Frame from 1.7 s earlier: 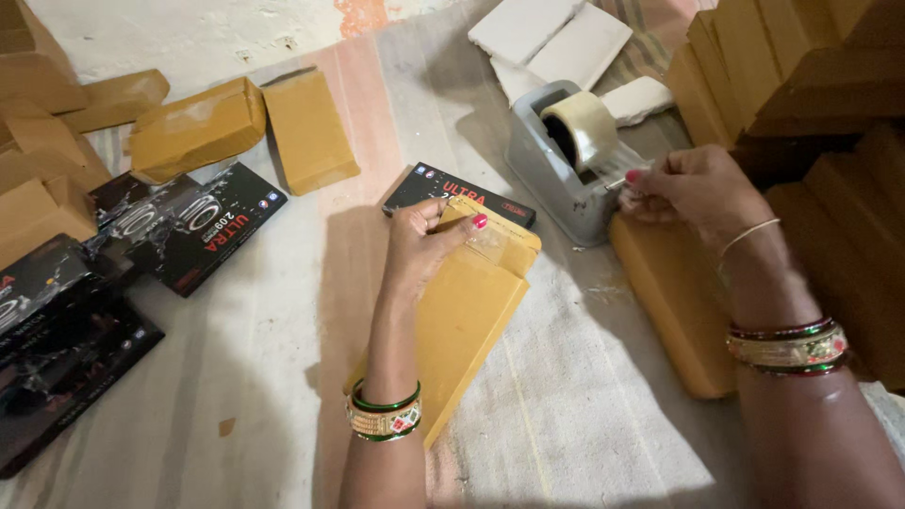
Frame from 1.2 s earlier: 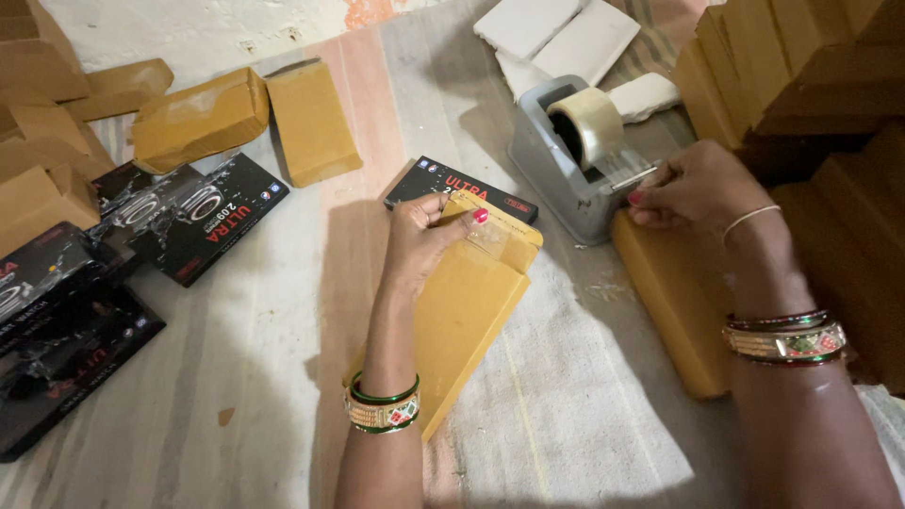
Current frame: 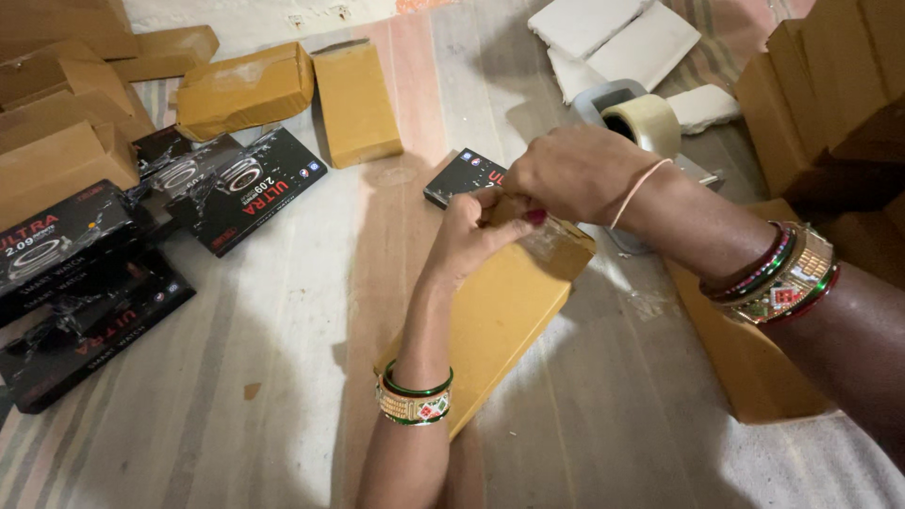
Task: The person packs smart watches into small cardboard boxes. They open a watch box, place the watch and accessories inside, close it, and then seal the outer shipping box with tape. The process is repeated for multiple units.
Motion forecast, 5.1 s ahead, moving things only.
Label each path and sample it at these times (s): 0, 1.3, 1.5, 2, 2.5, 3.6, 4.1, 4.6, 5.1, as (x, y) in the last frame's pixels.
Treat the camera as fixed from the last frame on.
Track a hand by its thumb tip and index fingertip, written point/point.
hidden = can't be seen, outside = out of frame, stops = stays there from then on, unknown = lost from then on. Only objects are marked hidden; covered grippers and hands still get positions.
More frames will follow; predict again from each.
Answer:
left hand: (526, 225)/(530, 211) (509, 186)/(524, 203) (513, 193)/(520, 210) (513, 198)/(511, 195) (518, 205)/(519, 206) (524, 203)/(528, 212) (546, 255)/(541, 243) (554, 236)/(546, 227) (552, 234)/(543, 227)
right hand: (524, 205)/(520, 201) (560, 187)/(570, 165) (545, 191)/(554, 179) (530, 212)/(532, 201) (546, 212)/(555, 180) (661, 173)/(681, 166) (671, 165)/(689, 186) (706, 149)/(704, 161) (699, 172)/(704, 189)

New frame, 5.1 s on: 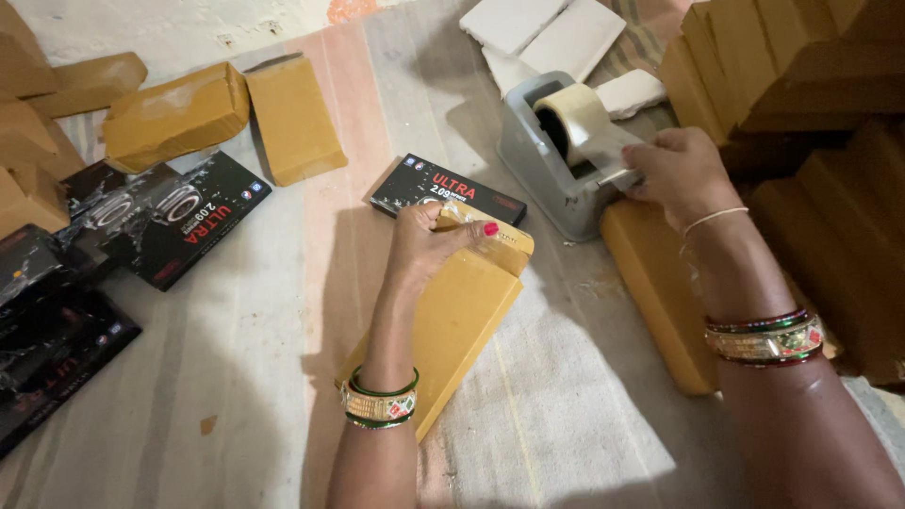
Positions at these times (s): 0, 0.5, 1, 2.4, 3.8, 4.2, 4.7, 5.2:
left hand: (490, 227)/(483, 222) (490, 226)/(481, 220) (492, 228)/(484, 220) (494, 239)/(481, 228) (491, 242)/(481, 213) (493, 240)/(480, 203) stops
right hand: (624, 152)/(631, 167) (634, 170)/(636, 183) (626, 185)/(641, 194) (527, 243)/(562, 165) (507, 250)/(519, 211) (514, 250)/(519, 205) (524, 247)/(536, 222) (515, 232)/(511, 236)

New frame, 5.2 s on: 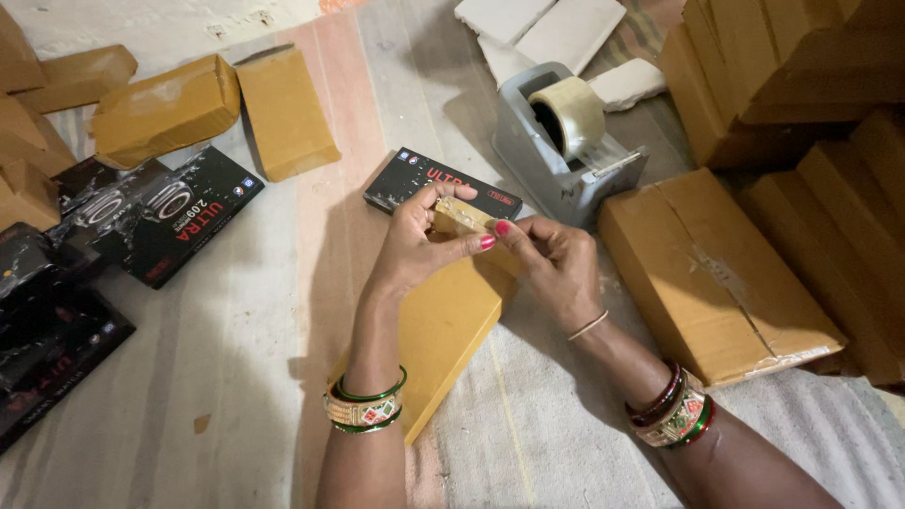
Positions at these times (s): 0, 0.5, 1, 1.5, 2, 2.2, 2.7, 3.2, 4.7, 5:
yellow-brown cardboard shipping box: (430, 317) (431, 318) (436, 312) (331, 312) (427, 328) (421, 330) (372, 340) (371, 346) (382, 319) (384, 323)
black Ultra smart watch box: (443, 188) (443, 188) (443, 188) (443, 188) (439, 195) (445, 193) (469, 182) (513, 172) (453, 262) (461, 276)
left hand: (484, 240)/(473, 198) (458, 206)/(473, 207) (522, 349)/(434, 232) (315, 313)/(324, 243) (464, 338)/(372, 247) (453, 357)/(371, 248) (442, 305)/(414, 262) (458, 313)/(416, 254) (462, 333)/(418, 207) (466, 342)/(433, 218)
right hand: (507, 229)/(504, 233) (515, 232)/(505, 207) (563, 210)/(543, 199) (521, 225)/(532, 195) (472, 255)/(505, 183) (475, 243)/(500, 175) (520, 194)/(539, 175) (581, 167)/(597, 146) (475, 248)/(476, 245) (596, 169)/(549, 176)

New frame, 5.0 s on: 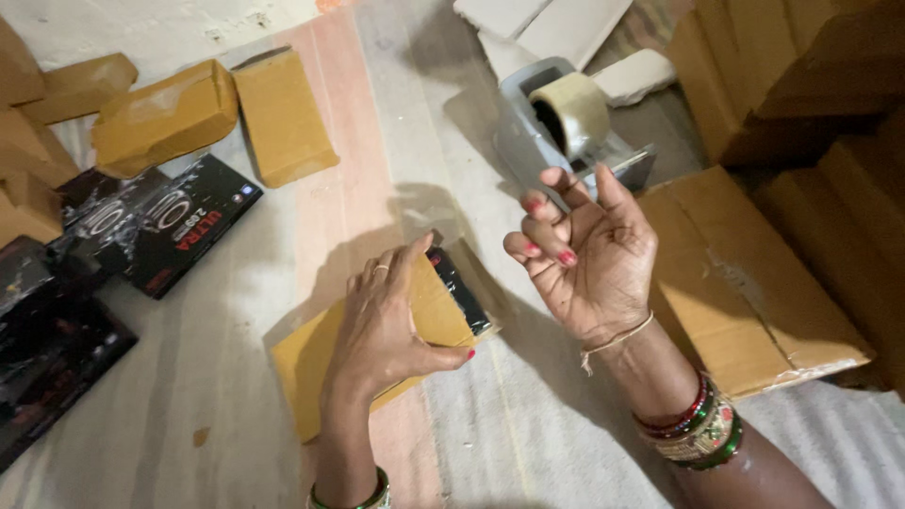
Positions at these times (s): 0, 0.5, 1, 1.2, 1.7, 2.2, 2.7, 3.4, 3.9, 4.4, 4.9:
yellow-brown cardboard shipping box: (376, 341) (375, 345) (372, 343) (376, 343) (371, 344) (368, 349) (363, 328) (449, 330) (448, 327) (439, 342) (437, 337)
black Ultra smart watch box: (455, 290) (456, 291) (455, 281) (457, 278) (449, 282) (410, 263) (365, 240) (395, 237) (421, 235) hidden hidden
left hand: (462, 358)/(424, 230) (461, 359)/(422, 235) (466, 347)/(418, 222) (465, 352)/(418, 223) (467, 351)/(416, 225) (463, 349)/(409, 224) (420, 266)/(300, 212) (403, 259)/(349, 233) (397, 258)/(374, 243) (366, 264)/(344, 250) (356, 256)/(354, 233)
right hand: (590, 179)/(541, 187) (581, 179)/(532, 186) (465, 281)/(465, 260) (470, 277)/(464, 251) (454, 283)/(449, 274) (451, 291)/(453, 268) (448, 267)/(440, 259) (476, 233)/(496, 176) (477, 240)/(483, 213) (498, 232)/(488, 196) (464, 225)/(453, 199)

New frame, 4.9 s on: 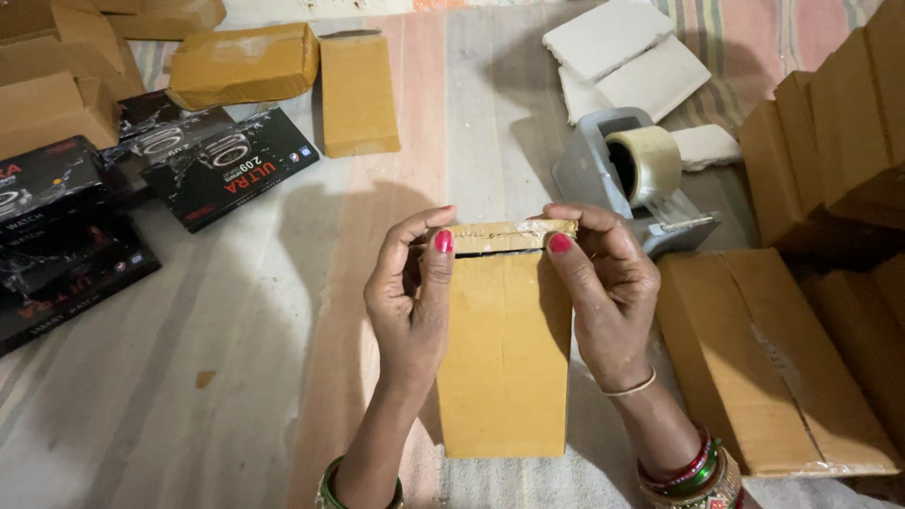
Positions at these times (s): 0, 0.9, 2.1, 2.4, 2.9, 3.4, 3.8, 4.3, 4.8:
left hand: (447, 241)/(448, 219) (427, 261)/(458, 235) (499, 270)/(478, 250) (496, 262)/(476, 249) (495, 260)/(488, 246) (477, 254)/(468, 241) stops
right hand: (559, 239)/(554, 213) (543, 262)/(551, 218) (524, 273)/(547, 241) (520, 266)/(535, 243) (517, 261)/(517, 246) (576, 238)/(602, 193) (593, 260)/(713, 183) (621, 246)/(743, 184) (592, 242)/(723, 173)

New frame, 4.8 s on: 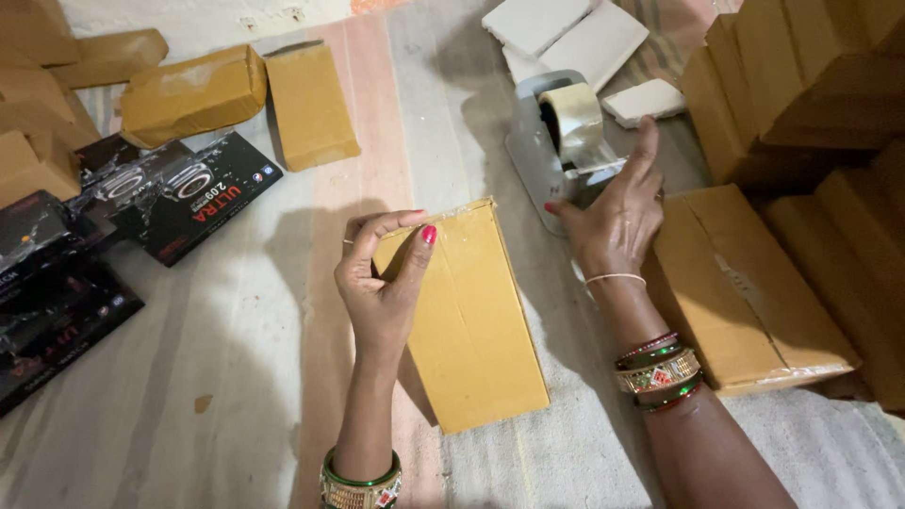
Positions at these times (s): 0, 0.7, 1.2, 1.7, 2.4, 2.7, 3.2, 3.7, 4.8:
right hand: (552, 209)/(657, 122) (602, 147)/(621, 162) (641, 152)/(638, 160) (624, 169)/(635, 181) (627, 193)/(637, 185) (617, 189)/(634, 187) (618, 198)/(631, 190) (616, 182)/(627, 179) (433, 229)/(428, 211)

